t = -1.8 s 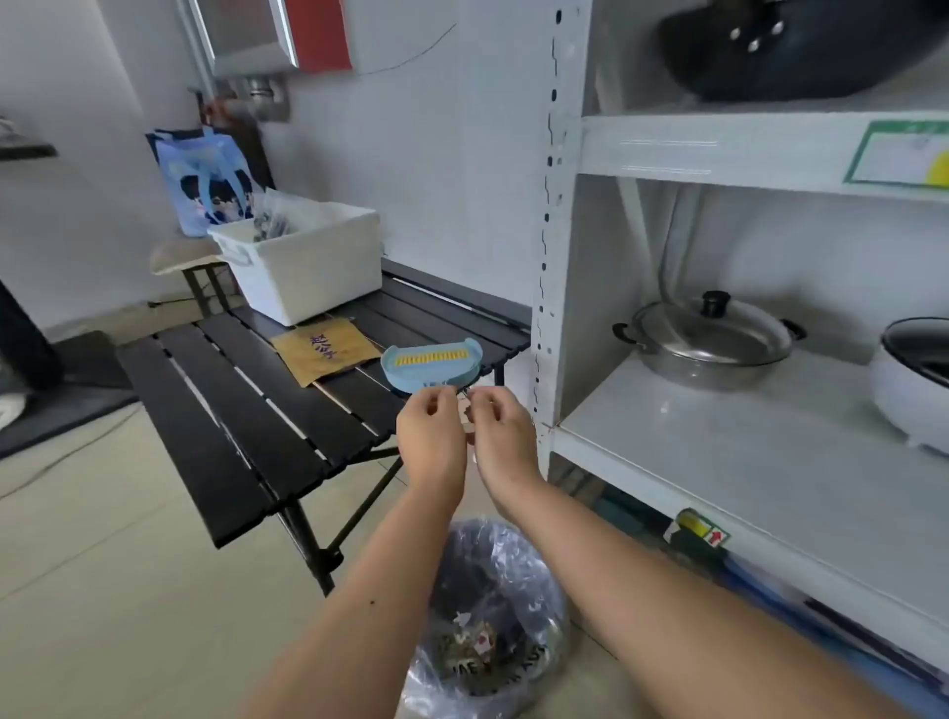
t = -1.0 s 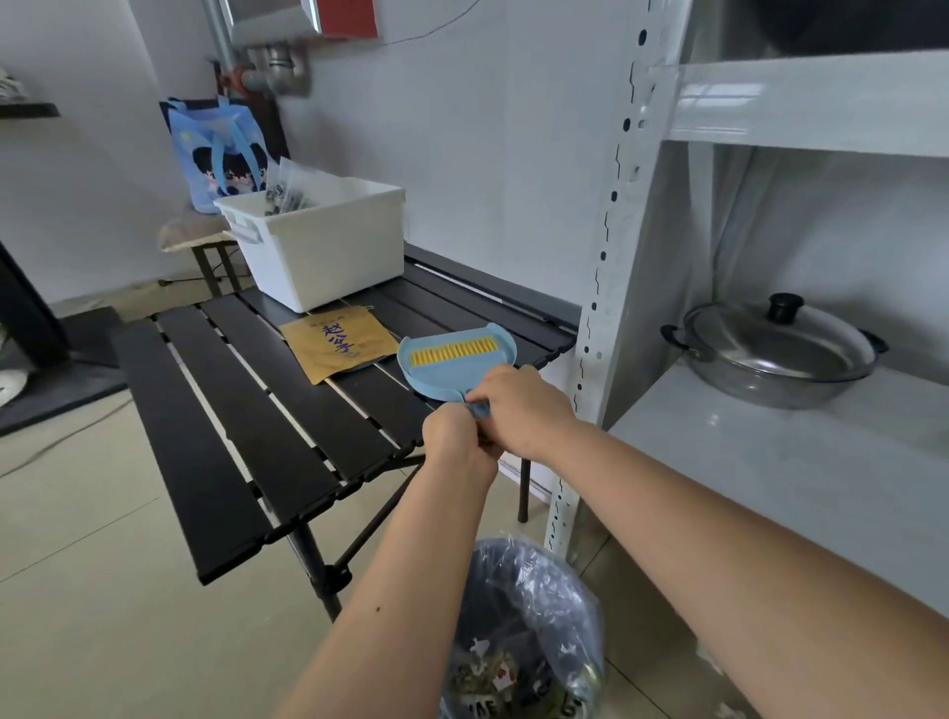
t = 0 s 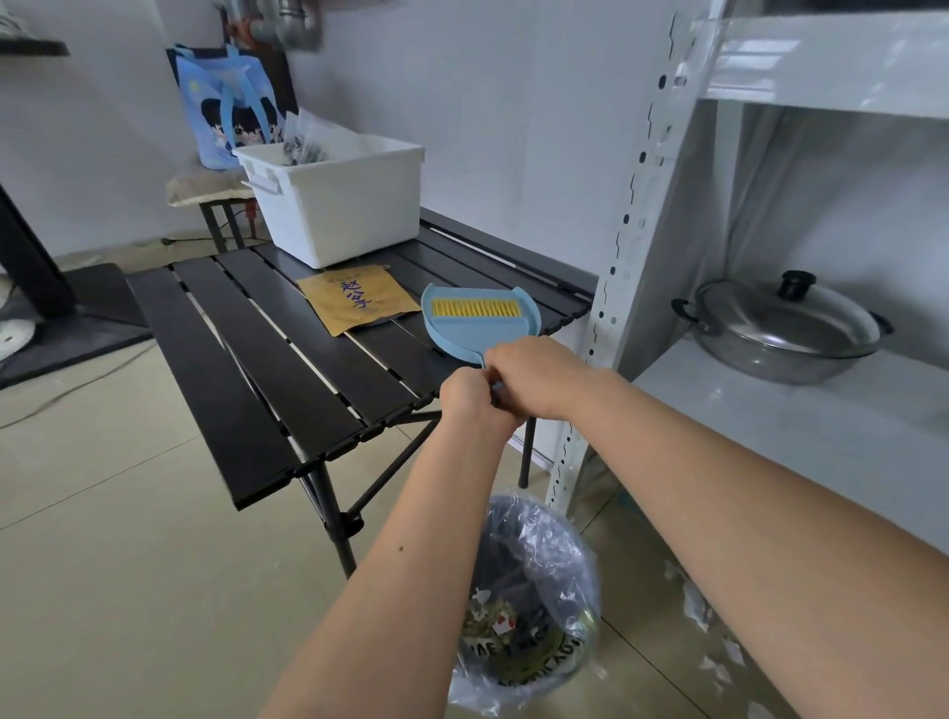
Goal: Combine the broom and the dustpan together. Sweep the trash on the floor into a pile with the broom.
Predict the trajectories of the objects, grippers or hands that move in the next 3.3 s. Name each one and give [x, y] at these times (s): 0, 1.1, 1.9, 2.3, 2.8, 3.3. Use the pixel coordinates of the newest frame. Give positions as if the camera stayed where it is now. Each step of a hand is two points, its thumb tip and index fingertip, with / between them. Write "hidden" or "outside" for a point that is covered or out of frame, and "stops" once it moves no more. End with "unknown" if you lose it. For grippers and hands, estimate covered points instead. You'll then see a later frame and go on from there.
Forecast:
small blue hand broom with yellow bristles: [479, 323] [489, 338] [723, 360] [822, 439] [839, 583] [873, 711]
left hand: [496, 382]/[506, 360] [488, 371]/[506, 356] [705, 346]/[729, 377] [796, 470]/[811, 486] [752, 454]/[726, 430] [756, 469]/[742, 449]
right hand: [499, 375]/[497, 379] [501, 317]/[526, 337] [747, 391]/[758, 398] [815, 500]/[788, 512] [841, 646]/[824, 651] outside

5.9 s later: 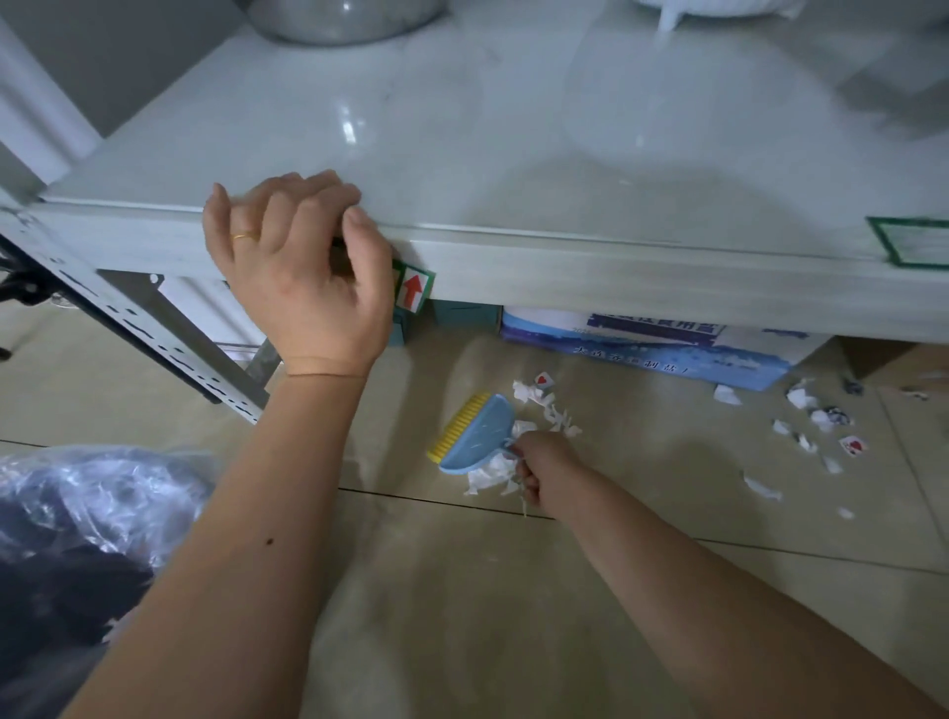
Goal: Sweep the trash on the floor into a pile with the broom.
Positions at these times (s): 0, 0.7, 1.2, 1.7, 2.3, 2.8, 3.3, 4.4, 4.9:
small blue hand broom with yellow bristles: [474, 434] [573, 472] [597, 444] [526, 395] [584, 431] [617, 459] [622, 502] [709, 442] [740, 407]
pile of white paper scraps: [512, 452] [584, 439] [614, 492] [605, 460] [607, 486] [647, 498] [683, 473] [753, 513] [739, 495]
left hand: [334, 203]/[348, 203] [378, 178]/[363, 207] [501, 186]/[474, 209] [514, 189]/[485, 218] [577, 198]/[546, 207] [713, 202]/[652, 205] [732, 202]/[671, 204] outside/[858, 222] outside/[854, 225]
right hand: [517, 447]/[518, 449] [616, 467]/[621, 469] [645, 450]/[645, 456] [558, 404]/[545, 407] [627, 438]/[617, 440] [669, 473]/[660, 474] [675, 488]/[662, 489] [743, 458]/[753, 458] [765, 431]/[746, 430]

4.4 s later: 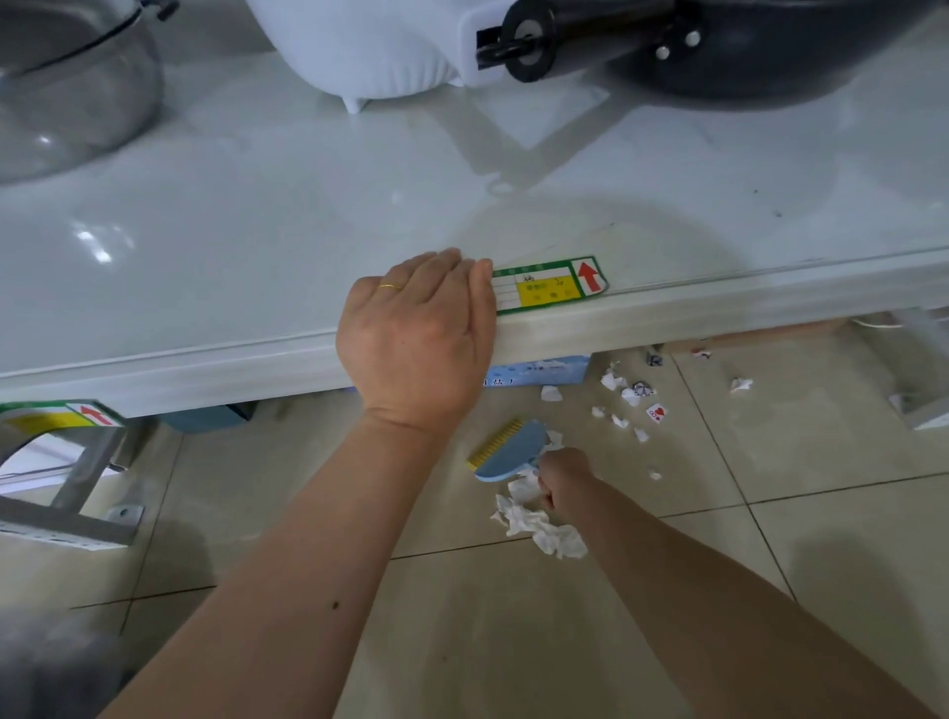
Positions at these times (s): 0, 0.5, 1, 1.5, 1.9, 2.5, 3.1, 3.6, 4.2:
small blue hand broom with yellow bristles: [510, 451] [545, 407] [550, 436] [620, 386] [644, 371] [653, 361] [602, 434] [729, 377] [713, 366]
pile of white paper scraps: [531, 511] [537, 494] [544, 508] [565, 485] [565, 485] [565, 485] [555, 493] [566, 482] [566, 482]
left hand: [463, 251]/[458, 276] [464, 254]/[457, 278] [466, 244]/[457, 282] [629, 178]/[588, 236] [636, 200]/[589, 215] [622, 189]/[573, 242] [629, 189]/[577, 251] [625, 188]/[576, 247] [642, 187]/[588, 215]
right hand: [544, 456]/[542, 456] [563, 425]/[558, 425] [579, 443]/[570, 447] [656, 423]/[640, 427] [678, 390]/[661, 389] [668, 378]/[667, 374] [622, 445]/[632, 447] [742, 391]/[738, 397] [730, 381]/[740, 379]

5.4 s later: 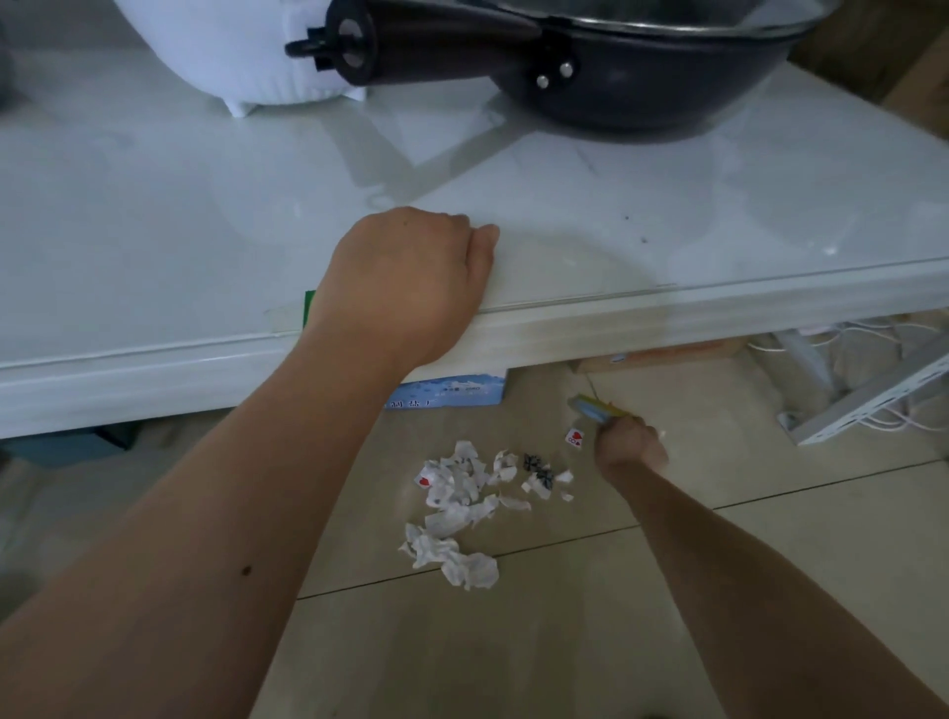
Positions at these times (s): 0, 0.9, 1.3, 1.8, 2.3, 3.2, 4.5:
small blue hand broom with yellow bristles: [593, 411] [565, 451] [550, 435] [507, 472] [488, 444] [429, 509] [586, 524]
pile of white paper scraps: [457, 511] [458, 512] [459, 514] [451, 516] [447, 514] [433, 570] [453, 552]
small paper scrap with red heart: [575, 439] [552, 459] [512, 462] [512, 462] hidden hidden hidden
left hand: [493, 208]/[450, 253] [489, 214]/[456, 247] [481, 211]/[447, 266] [479, 207]/[440, 268] [464, 204]/[423, 281] [287, 291]/[305, 281] [268, 301]/[265, 243]
right hand: [609, 421]/[622, 430] [576, 472]/[576, 483] [566, 456]/[563, 463] [518, 496]/[517, 498] [502, 457]/[507, 456] [461, 552]/[460, 524] [495, 553]/[502, 487]

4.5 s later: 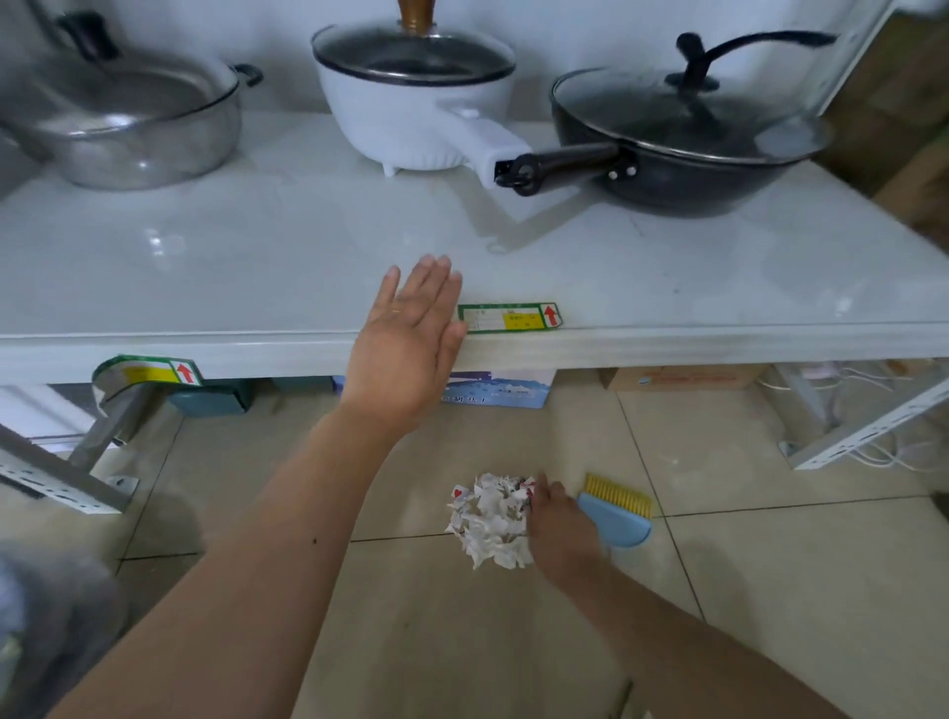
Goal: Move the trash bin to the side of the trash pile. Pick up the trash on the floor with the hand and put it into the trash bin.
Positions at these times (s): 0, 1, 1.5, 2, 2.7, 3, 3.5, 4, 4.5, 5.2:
gray trash bin with clear plastic liner: [47, 623] [47, 623] [3, 676] [171, 567] [286, 497] stops
pile of white paper scraps: [492, 520] [492, 520] [492, 520] [492, 520] [492, 520] [497, 508] [496, 517] [497, 520] [503, 516] [404, 437]
left hand: [462, 310]/[444, 275] outside outside [16, 666]/outside [333, 502]/[306, 457] [466, 539]/[470, 497] [507, 562]/[468, 479] [505, 550]/[486, 486] [499, 513]/[498, 500] [383, 443]/[395, 437]
right hand: [545, 510]/[552, 463] outside outside [241, 569]/[245, 498] [427, 456]/[457, 430] [488, 471]/[503, 449] [493, 550]/[525, 466] [506, 569]/[506, 485] [511, 510]/[507, 509] [397, 446]/[381, 470]

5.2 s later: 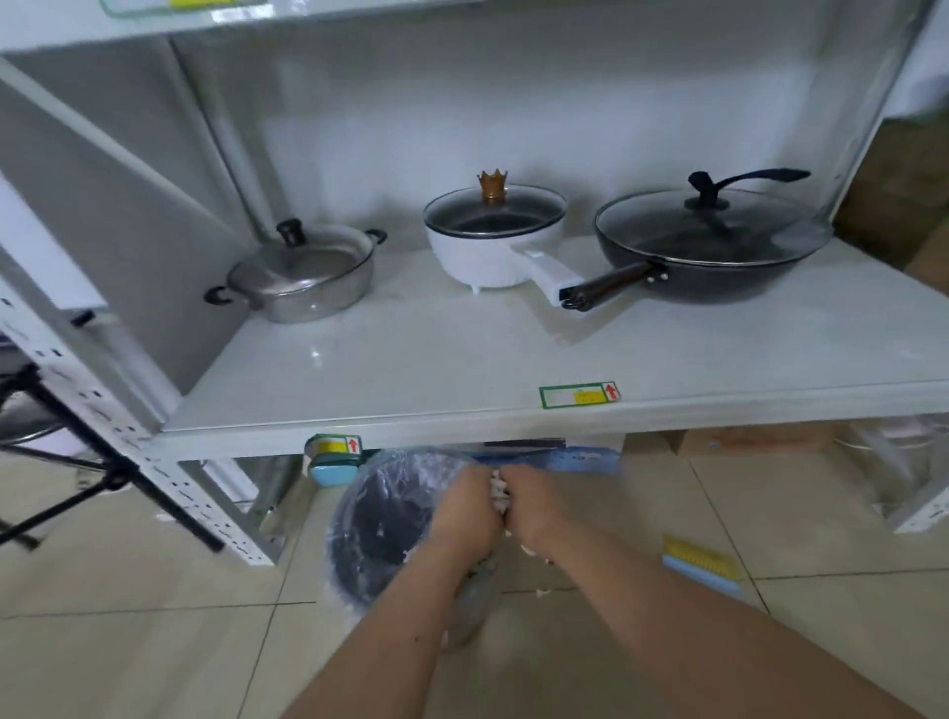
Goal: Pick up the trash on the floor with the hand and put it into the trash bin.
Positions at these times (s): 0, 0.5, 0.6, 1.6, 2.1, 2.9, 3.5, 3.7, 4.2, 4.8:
pile of white paper scraps: [500, 492] [437, 554] stops
small paper scrap with red heart: hidden hidden hidden [553, 554] [553, 554] [559, 581] [574, 559] [567, 534] [460, 508] hidden
left hand: [488, 493]/[495, 490] [425, 530]/[416, 481] [434, 536]/[432, 493] [552, 582]/[552, 548] [546, 591]/[542, 578] [553, 580]/[556, 585] [564, 557]/[569, 560] [554, 534]/[562, 537] [444, 504]/[459, 506] [417, 515]/[423, 498]
right hand: [500, 494]/[492, 509] [433, 520]/[440, 471] [448, 514]/[445, 478] [610, 588]/[599, 557] [593, 605]/[598, 582] [563, 583]/[560, 582] [582, 555]/[578, 555] [576, 535]/[569, 533] [466, 503]/[461, 504] [449, 505]/[448, 501]

